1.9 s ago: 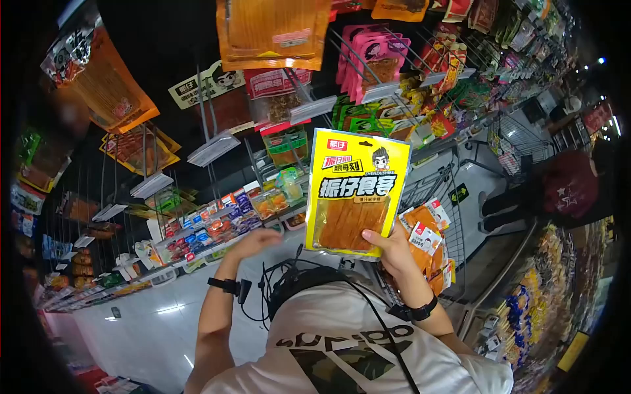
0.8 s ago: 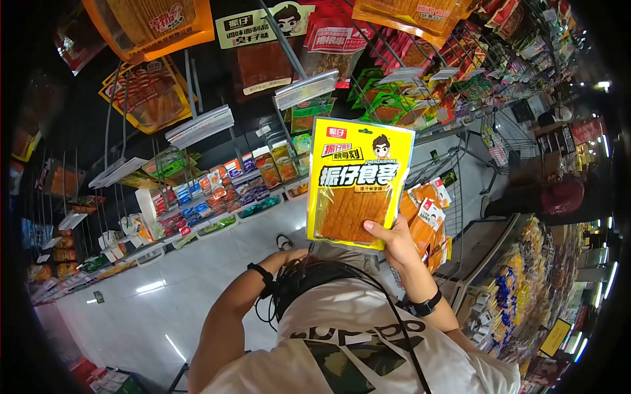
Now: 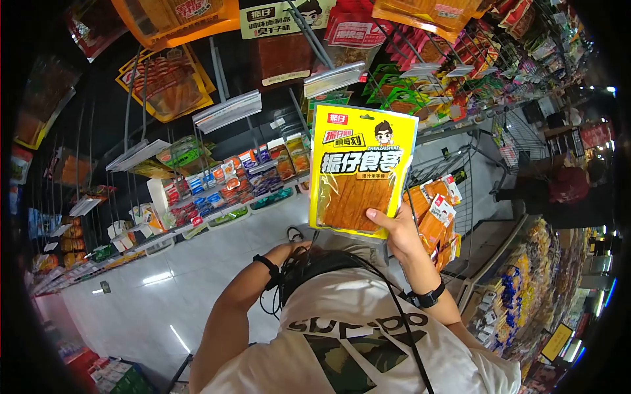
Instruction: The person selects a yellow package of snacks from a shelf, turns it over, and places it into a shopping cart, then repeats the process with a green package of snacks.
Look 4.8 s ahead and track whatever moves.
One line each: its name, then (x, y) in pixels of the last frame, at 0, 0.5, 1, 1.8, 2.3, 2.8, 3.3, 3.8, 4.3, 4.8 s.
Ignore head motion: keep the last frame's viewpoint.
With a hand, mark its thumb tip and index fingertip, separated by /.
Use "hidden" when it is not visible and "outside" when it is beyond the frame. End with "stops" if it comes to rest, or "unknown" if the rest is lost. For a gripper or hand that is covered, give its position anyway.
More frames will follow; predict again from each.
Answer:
yellow snack package: (361, 172) (366, 168) (391, 164) (392, 162) (427, 173) (446, 252) (437, 260) hidden hidden hidden
left hand: (317, 251)/(320, 256) (320, 248)/(324, 252) (331, 245)/(335, 248) (413, 211)/(408, 182) (439, 207)/(437, 185) (452, 211)/(453, 202) (450, 206)/(449, 200) (423, 193)/(426, 184) (357, 188)/(359, 172) (363, 158)/(365, 144)
right hand: (370, 211)/(367, 200) (377, 209)/(374, 196) (417, 200)/(413, 187) (448, 205)/(439, 191) (459, 218)/(454, 212) (454, 268)/(453, 266) (436, 260)/(435, 262) (514, 157)/(510, 151) unknown

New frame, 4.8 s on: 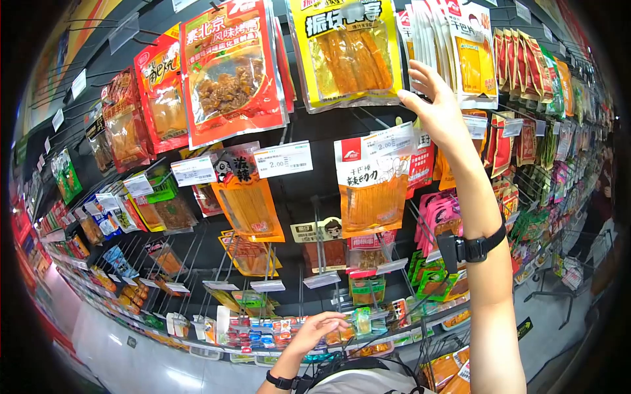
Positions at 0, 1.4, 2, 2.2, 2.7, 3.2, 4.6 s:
yellow snack package: (348, 47) (354, 34) (373, 225) (386, 287) (425, 329) (417, 333) (415, 331)
left hand: (336, 323)/(344, 316) (353, 326)/(359, 319) (345, 346)/(351, 334) (358, 353)/(361, 328) (391, 363)/(394, 348) stops
right hand: (401, 93)/(413, 63) (403, 45)/(388, 33) (429, 277)/(426, 256) (418, 321)/(416, 312) (419, 360)/(419, 351) (412, 362)/(413, 353) (406, 367)/(410, 354)

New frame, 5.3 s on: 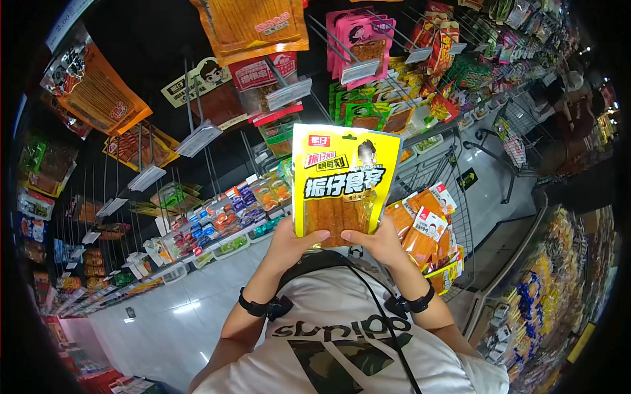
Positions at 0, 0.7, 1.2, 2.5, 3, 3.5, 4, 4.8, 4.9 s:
yellow snack package: (344, 185) (343, 178) (341, 180) (452, 211) (423, 221) (412, 222) stops
left hand: (328, 234)/(325, 218) (320, 227)/(318, 211) (316, 226)/(315, 210) (347, 222)/(355, 211) (343, 223)/(350, 210) (336, 213)/(342, 205) (327, 208)/(333, 202) (276, 210)/(285, 200) (269, 211)/(278, 201)
right hand: (346, 232)/(347, 214) (350, 230)/(350, 217) (347, 245)/(343, 236) (437, 235)/(438, 231) (411, 241)/(407, 243) (401, 245)/(398, 250) (416, 237)/(410, 239) (450, 38)/(432, 23) outside

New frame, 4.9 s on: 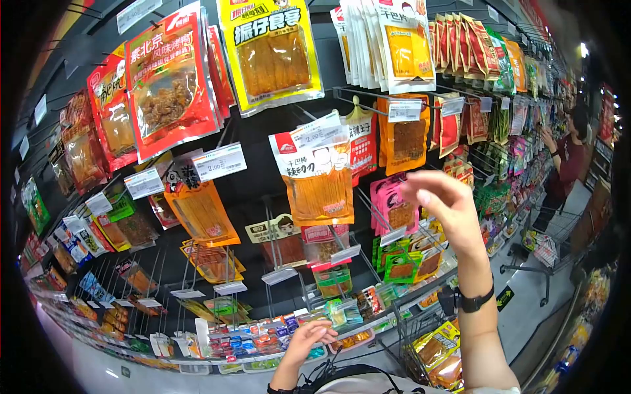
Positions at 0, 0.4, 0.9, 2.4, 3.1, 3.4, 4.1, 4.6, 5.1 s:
yellow snack package: (270, 51) (270, 51) (270, 51) (265, 32) (302, 304) (338, 313) (367, 320) (364, 322) (367, 362)
left hand: (323, 329)/(330, 323) (307, 318)/(314, 310) (304, 297)/(312, 289) (288, 311)/(295, 303) (310, 353)/(312, 340) (322, 347)/(325, 340) (340, 350)/(344, 342) (339, 355)/(344, 344) (340, 360)/(346, 351)
right hand: (419, 194)/(411, 178) (346, 106)/(346, 79) (304, 68)/(323, 54) (318, 17)/(312, 10) (353, 313)/(355, 317) (355, 342)/(353, 328) (377, 348)/(369, 337) (377, 346)/(370, 339) (377, 354)/(370, 343)

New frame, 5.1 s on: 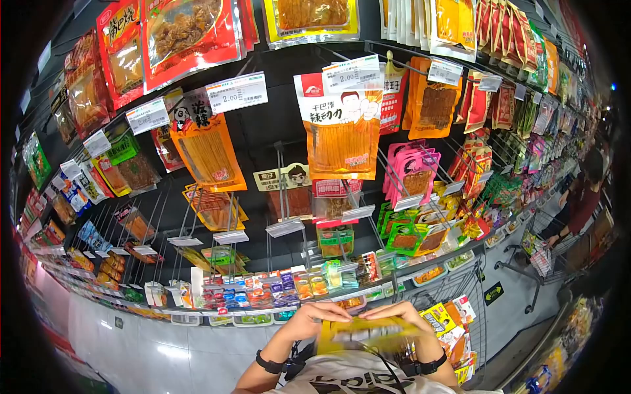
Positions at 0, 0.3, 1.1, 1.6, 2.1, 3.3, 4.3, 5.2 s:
yellow snack package: (366, 335) (361, 335) (382, 295) (400, 274) (400, 276) (515, 292) (458, 359) (470, 356)
left hand: (338, 329)/(345, 319) (337, 329)/(345, 320) (342, 334)/(347, 311) outside outside (356, 308)/(362, 302) (440, 305)/(440, 302) (411, 302)/(413, 301)
right hand: (376, 327)/(371, 314) (376, 324)/(369, 319) (383, 319)/(384, 298) (396, 313)/(400, 293) (396, 316)/(400, 298) (502, 313)/(505, 306) (450, 373)/(452, 372) (466, 358)/(461, 359)

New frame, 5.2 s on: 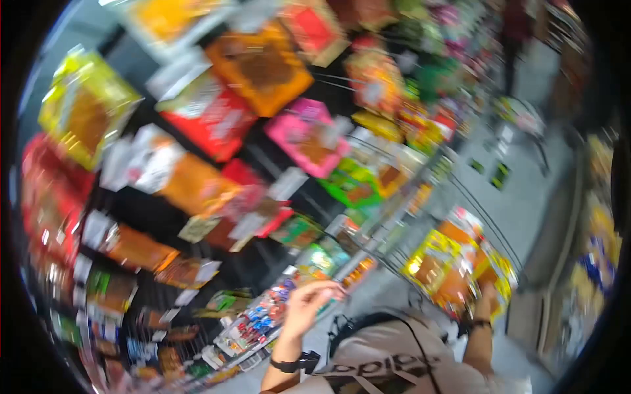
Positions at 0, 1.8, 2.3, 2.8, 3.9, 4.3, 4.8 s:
yellow snack package: (492, 275) hidden hidden hidden hidden hidden (405, 334)
yellow snack package: (87, 106) (87, 106) (76, 113) (62, 123) (80, 212) (250, 285) (296, 292)

